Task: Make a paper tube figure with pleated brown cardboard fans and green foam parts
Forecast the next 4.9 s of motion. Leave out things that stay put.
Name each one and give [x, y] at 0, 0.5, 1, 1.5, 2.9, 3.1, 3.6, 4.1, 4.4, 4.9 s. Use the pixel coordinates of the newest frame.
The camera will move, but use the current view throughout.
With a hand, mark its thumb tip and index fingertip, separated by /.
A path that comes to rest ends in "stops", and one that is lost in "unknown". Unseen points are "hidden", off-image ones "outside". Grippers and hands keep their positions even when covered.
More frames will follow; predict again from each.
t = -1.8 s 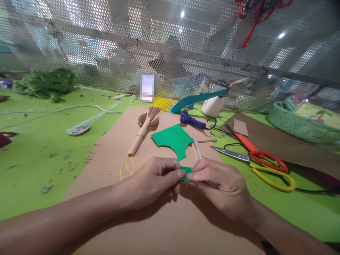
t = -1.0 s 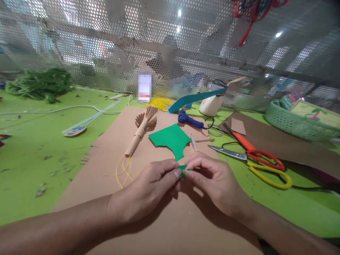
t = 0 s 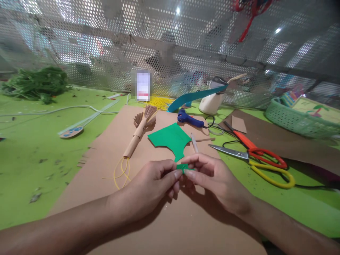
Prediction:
small folded green paper piece: [183, 168] [184, 169] [183, 169] [184, 168] [186, 174] [186, 174] [185, 179] [185, 184] [184, 188] [185, 180]
left hand: [185, 171]/[181, 186] [185, 174]/[179, 188] [184, 173]/[176, 188] [184, 172]/[178, 186] [189, 182]/[188, 197] [188, 180]/[188, 196] [187, 184]/[180, 196] [190, 188]/[180, 198] [190, 191]/[180, 200] [187, 178]/[179, 195]
right hand: [185, 172]/[184, 169] [186, 173]/[186, 180] [183, 173]/[186, 180] [184, 169]/[190, 180] [188, 180]/[185, 174] [187, 178]/[187, 175] [187, 182]/[186, 180] [191, 188]/[186, 187] [192, 192]/[188, 194] [185, 183]/[186, 178]

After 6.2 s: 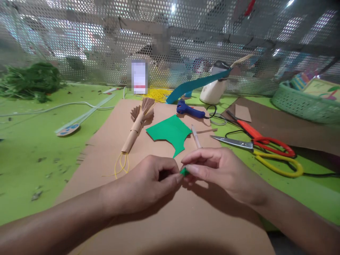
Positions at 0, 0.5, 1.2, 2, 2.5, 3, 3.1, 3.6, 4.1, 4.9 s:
left hand: [183, 176]/[174, 191] [188, 175]/[182, 193] [182, 166]/[184, 189] [185, 170]/[185, 190] [180, 164]/[181, 187] [184, 167]/[181, 191] [185, 169]/[182, 195] [185, 170]/[178, 191] [188, 181]/[179, 195] [187, 178]/[186, 196]
right hand: [186, 169]/[180, 167] [183, 170]/[184, 173] [186, 168]/[179, 164] [187, 169]/[184, 165] [189, 169]/[185, 167] [188, 174]/[187, 175] [188, 174]/[187, 175] [187, 181]/[186, 184] [185, 187]/[180, 183] [189, 181]/[190, 186]

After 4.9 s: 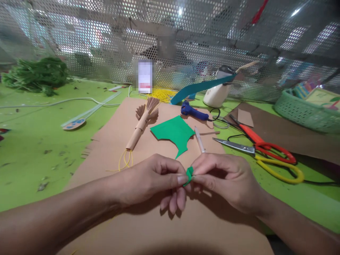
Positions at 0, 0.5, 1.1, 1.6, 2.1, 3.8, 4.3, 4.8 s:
small folded green paper piece: [189, 175] [189, 171] [190, 170] [192, 167] [189, 167] [157, 126] [150, 83] [163, 101]
scissors with yellow and red handles: [259, 155] [259, 155] [259, 155] [259, 155] [259, 155] hidden [203, 154] [188, 148]
left hand: [191, 177]/[189, 195] [192, 172]/[184, 190] [188, 172]/[186, 197] [192, 173]/[192, 188] [189, 175]/[188, 193] [161, 127]/[159, 138] [152, 92]/[156, 119] [161, 108]/[166, 125]
right hand: [194, 180]/[195, 185] [195, 179]/[196, 183] [193, 171]/[200, 174] [193, 169]/[200, 172] [191, 167]/[197, 166] unknown

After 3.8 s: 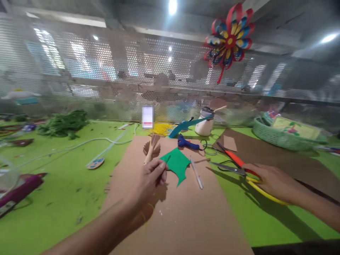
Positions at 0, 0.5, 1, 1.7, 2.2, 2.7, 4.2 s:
small folded green paper piece: [166, 163] [166, 147] [171, 150] [173, 153] [172, 153] [172, 154] [170, 155]
scissors with yellow and red handles: hidden [194, 183] [186, 178] [187, 180] [187, 180] [187, 182] [187, 184]
left hand: [169, 164]/[168, 171] [167, 152]/[169, 164] [170, 155]/[173, 165] [173, 158]/[174, 170] [173, 158]/[175, 169] [172, 159]/[174, 170] [171, 161]/[172, 174]

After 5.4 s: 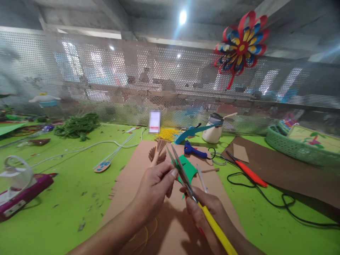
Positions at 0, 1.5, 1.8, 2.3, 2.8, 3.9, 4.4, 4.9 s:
small folded green paper piece: [175, 166] [182, 171] [185, 174] [194, 187] [194, 184] [193, 188] [193, 190] [190, 186]
scissors with yellow and red handles: [197, 200] [242, 182] [245, 184] stops
left hand: [178, 171]/[174, 187] [186, 176]/[182, 182] [187, 178]/[183, 184] [197, 193]/[196, 198] [192, 186]/[193, 203] [184, 195]/[184, 206] [193, 185]/[191, 204] [189, 181]/[185, 201]
right hand: [187, 197]/[178, 190] [239, 186]/[238, 178] [250, 187]/[245, 177] [197, 189]/[195, 190] [198, 189]/[198, 192] [194, 194]/[200, 204] [196, 198]/[196, 203] [200, 200]/[189, 197]

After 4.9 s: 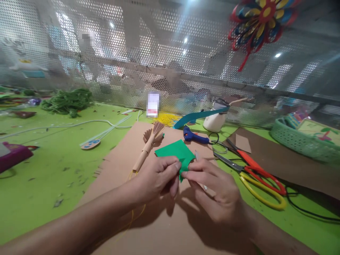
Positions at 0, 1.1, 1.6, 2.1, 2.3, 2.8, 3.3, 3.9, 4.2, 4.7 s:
small folded green paper piece: [183, 169] [188, 174] [189, 178] [189, 178] [189, 172] [190, 176] [186, 177] [190, 183] [189, 191] [190, 181]
left hand: [183, 164]/[176, 185] [189, 169]/[185, 181] [191, 172]/[194, 186] [183, 183]/[184, 195] [188, 181]/[190, 190] [191, 174]/[190, 182] [189, 174]/[184, 178] [192, 179]/[190, 183] [199, 189]/[195, 192] [189, 178]/[187, 181]
right hand: [193, 185]/[181, 180] [199, 164]/[195, 173] [196, 173]/[194, 179] [188, 177]/[188, 177] [190, 178]/[188, 182] [191, 169]/[194, 176] [187, 172]/[189, 176] [195, 181]/[186, 159] [196, 188]/[198, 187] [189, 174]/[186, 169]

